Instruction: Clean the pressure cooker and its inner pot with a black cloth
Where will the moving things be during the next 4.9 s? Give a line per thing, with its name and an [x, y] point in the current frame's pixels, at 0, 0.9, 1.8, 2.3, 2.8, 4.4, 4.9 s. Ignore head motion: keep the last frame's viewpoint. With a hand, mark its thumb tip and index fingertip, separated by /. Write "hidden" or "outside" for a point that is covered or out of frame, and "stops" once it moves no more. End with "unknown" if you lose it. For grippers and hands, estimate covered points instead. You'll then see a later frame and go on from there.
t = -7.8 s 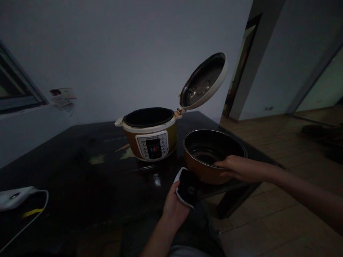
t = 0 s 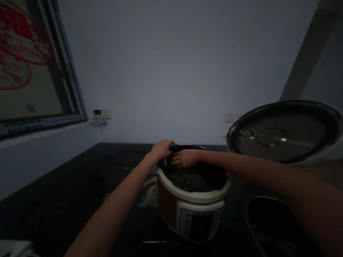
black cloth with white trim: [173, 158] [182, 156] [178, 160] [197, 157] [202, 155] [212, 171] [197, 157]
left hand: [170, 152]/[174, 144] [161, 154]/[164, 149] [162, 153]/[165, 151] stops
right hand: [179, 167]/[178, 169] [188, 163]/[184, 165] [186, 164]/[179, 170] [202, 172]/[197, 170] [205, 164]/[203, 168] [212, 186]/[217, 182] [199, 167]/[197, 172]

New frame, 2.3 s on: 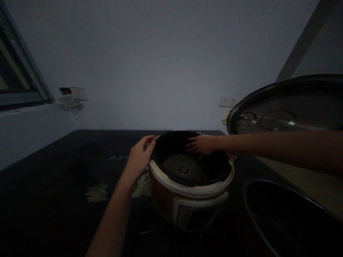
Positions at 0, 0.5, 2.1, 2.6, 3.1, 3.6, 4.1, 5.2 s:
black cloth with white trim: [193, 143] [198, 141] [210, 157] [192, 143] [195, 154] [200, 177] [188, 173] [174, 162]
right hand: [198, 158]/[192, 156] [201, 150]/[198, 154] [209, 172]/[214, 168] [195, 154]/[192, 158] unknown

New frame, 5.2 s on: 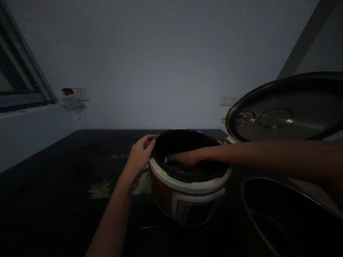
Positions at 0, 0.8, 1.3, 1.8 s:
black cloth with white trim: [173, 161] [173, 164] [192, 174] [177, 172]
right hand: [180, 167]/[166, 162] [180, 174]/[164, 170] [202, 198]/[189, 199] [181, 184]/[165, 184]

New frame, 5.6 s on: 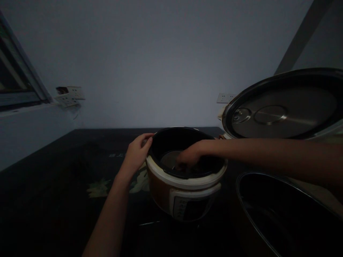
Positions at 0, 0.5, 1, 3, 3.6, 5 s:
black cloth with white trim: hidden [199, 138] [246, 173] [261, 128] [271, 103] [247, 122]
left hand: [153, 138]/[155, 136] [153, 138]/[155, 136] [190, 157]/[193, 146] [268, 125]/[267, 118] [283, 103]/[274, 91] [244, 128]/[250, 114]

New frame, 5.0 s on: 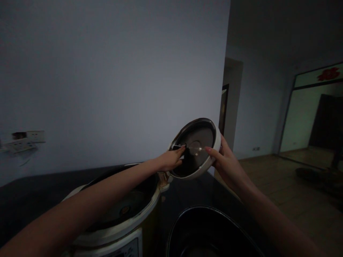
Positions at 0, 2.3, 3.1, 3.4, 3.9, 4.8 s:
black cloth with white trim: [183, 155] [197, 139] [195, 145] [172, 123] [178, 135] [175, 148]
left hand: [181, 161]/[186, 147] [199, 138]/[199, 129] [192, 148]/[197, 136] [172, 127]/[173, 119] [178, 142]/[184, 134] [173, 149]/[178, 147]

